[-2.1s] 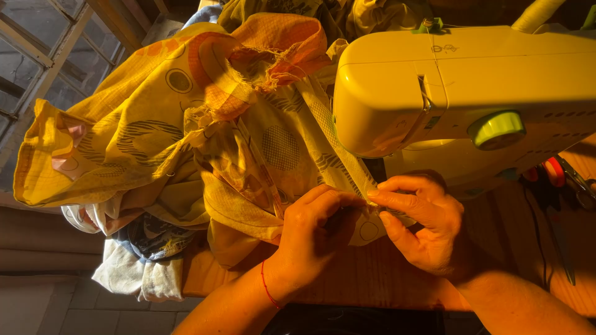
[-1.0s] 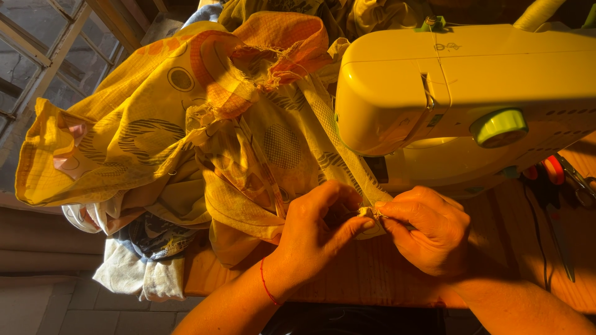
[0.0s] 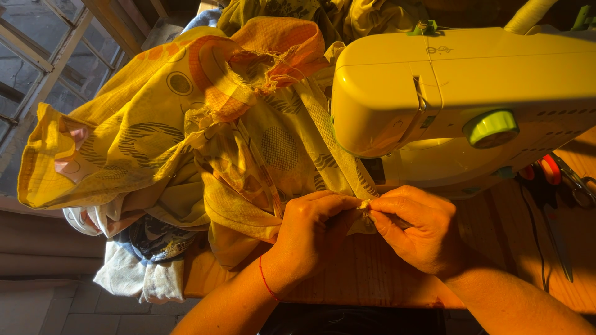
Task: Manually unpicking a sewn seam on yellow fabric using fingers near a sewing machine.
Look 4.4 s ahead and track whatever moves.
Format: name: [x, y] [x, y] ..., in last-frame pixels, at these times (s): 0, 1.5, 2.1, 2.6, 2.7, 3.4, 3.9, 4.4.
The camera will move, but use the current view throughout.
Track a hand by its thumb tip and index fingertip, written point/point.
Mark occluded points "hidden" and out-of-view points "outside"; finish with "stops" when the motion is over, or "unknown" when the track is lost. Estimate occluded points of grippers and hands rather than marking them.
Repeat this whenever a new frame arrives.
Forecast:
left hand: [358, 210]/[362, 205] [353, 197]/[356, 200] [349, 186]/[355, 183] [355, 189]/[357, 187] [353, 193]/[356, 192] [348, 196]/[353, 195] [350, 197]/[355, 198] [347, 194]/[348, 193]
right hand: [373, 211]/[369, 206] [373, 198]/[373, 198] [363, 188]/[368, 187] [368, 191]/[375, 196] [366, 190]/[373, 198] [361, 193]/[359, 203] stops

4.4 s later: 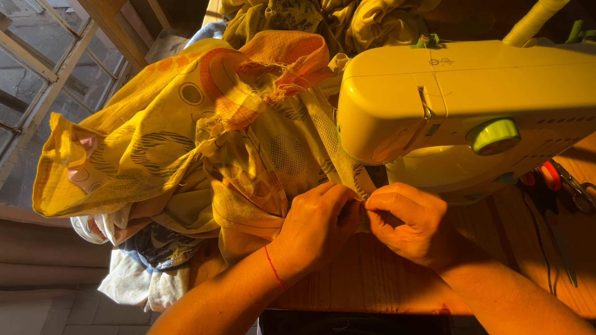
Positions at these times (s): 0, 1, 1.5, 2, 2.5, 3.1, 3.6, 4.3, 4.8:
left hand: [353, 203]/[353, 202] [354, 203]/[353, 203] [361, 209]/[353, 210] [359, 205]/[362, 195] [345, 198]/[352, 190] [363, 209]/[366, 207] [360, 202]/[366, 191] [356, 204]/[359, 205] [364, 210]/[359, 213]
right hand: [369, 203]/[366, 210] [367, 203]/[366, 208] [367, 205]/[369, 207] [369, 197]/[370, 205] [369, 198]/[364, 194] [373, 219]/[373, 195] [384, 191]/[377, 205] [370, 201]/[367, 205] [374, 201]/[372, 200]

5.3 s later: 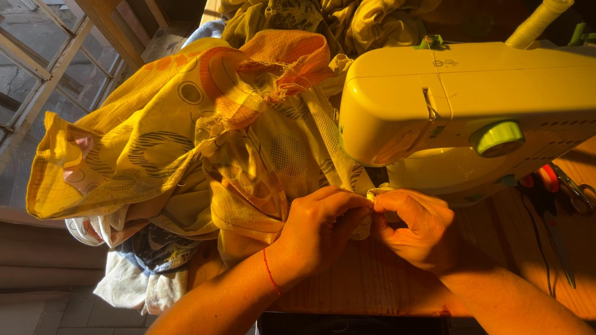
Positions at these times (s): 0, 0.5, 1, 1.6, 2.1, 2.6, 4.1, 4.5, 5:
left hand: [365, 210]/[369, 206] [359, 210]/[361, 210] [364, 214]/[365, 217] [363, 212]/[366, 208] [351, 209]/[352, 206] [357, 214]/[354, 214] [361, 210]/[357, 215] [357, 205]/[355, 208] [362, 211]/[348, 220]
right hand: [375, 207]/[376, 207] [361, 211]/[361, 210] [365, 214]/[366, 221] [372, 203]/[371, 203] [372, 202]/[366, 196] [372, 203]/[369, 202] [376, 205]/[372, 205] [372, 200]/[366, 192] [368, 206]/[372, 207]

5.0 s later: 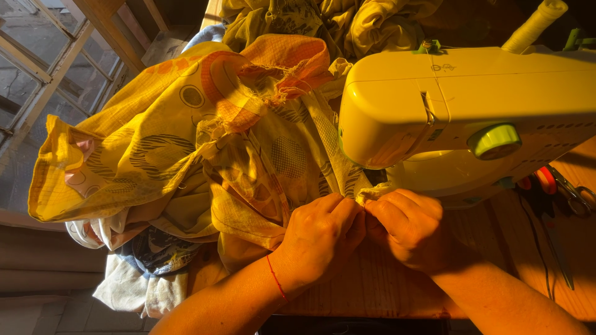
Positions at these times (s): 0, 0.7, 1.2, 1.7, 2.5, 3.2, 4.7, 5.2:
left hand: [361, 213]/[348, 222] [354, 205]/[363, 203] [359, 211]/[364, 208] [349, 210]/[349, 211] [359, 211]/[364, 209] [349, 204]/[355, 204] [363, 209]/[360, 211] [362, 214]/[359, 215]
right hand: [367, 208]/[371, 209] [379, 208]/[375, 206] [376, 200]/[377, 208] [372, 207]/[366, 201] [382, 210]/[382, 206] [382, 205]/[371, 205] [360, 215]/[365, 218] [372, 207]/[363, 213]

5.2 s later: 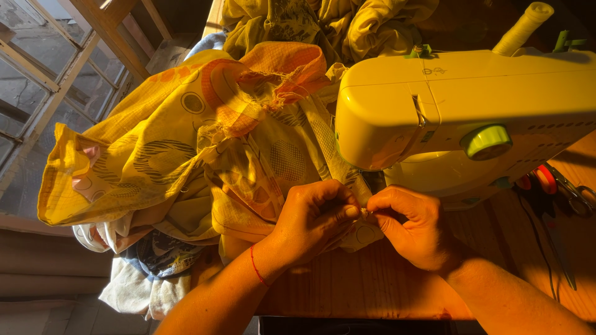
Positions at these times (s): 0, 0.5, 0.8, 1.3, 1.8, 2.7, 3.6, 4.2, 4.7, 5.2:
yellow patterned garment with orange panels: [238, 159] [237, 160] [238, 159] [239, 159] [239, 159] [241, 161] [260, 163] [255, 157] [249, 155] [247, 172]
left hand: [359, 214]/[357, 216] [354, 213]/[358, 211] [362, 214]/[357, 212] [362, 213]/[357, 215] [356, 216]/[360, 219] [319, 173]/[322, 175] [339, 265]/[341, 265] [346, 193]/[342, 193] [347, 215]/[342, 186] [366, 286]/[344, 210]
right hand: [370, 207]/[361, 214] [375, 208]/[367, 208] [379, 214]/[377, 216] [373, 213]/[372, 212] [379, 216]/[375, 211] [418, 190]/[410, 182] [470, 233]/[472, 232] [462, 238]/[467, 250] [412, 241]/[401, 244] [434, 325]/[417, 306]

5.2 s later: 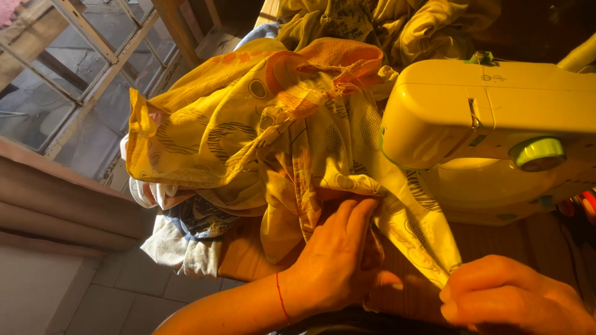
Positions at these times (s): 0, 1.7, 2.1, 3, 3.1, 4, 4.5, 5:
yellow patterned garment with orange panels: [293, 154] [294, 155] [288, 144] [278, 106] [285, 101] [298, 150] [298, 149] [287, 157]
left hand: [391, 278]/[379, 204] [337, 228]/[350, 197] [319, 202]/[335, 186] [341, 177]/[350, 114] [326, 185]/[359, 119] [379, 224]/[386, 212] [358, 215]/[354, 219] [282, 206]/[274, 208]
right hand: [459, 320]/[444, 301] [413, 277]/[398, 245] [410, 230]/[409, 203] [428, 243]/[376, 205] [432, 244]/[378, 213] [416, 244]/[389, 201] [389, 252]/[377, 218] [398, 238]/[394, 234]

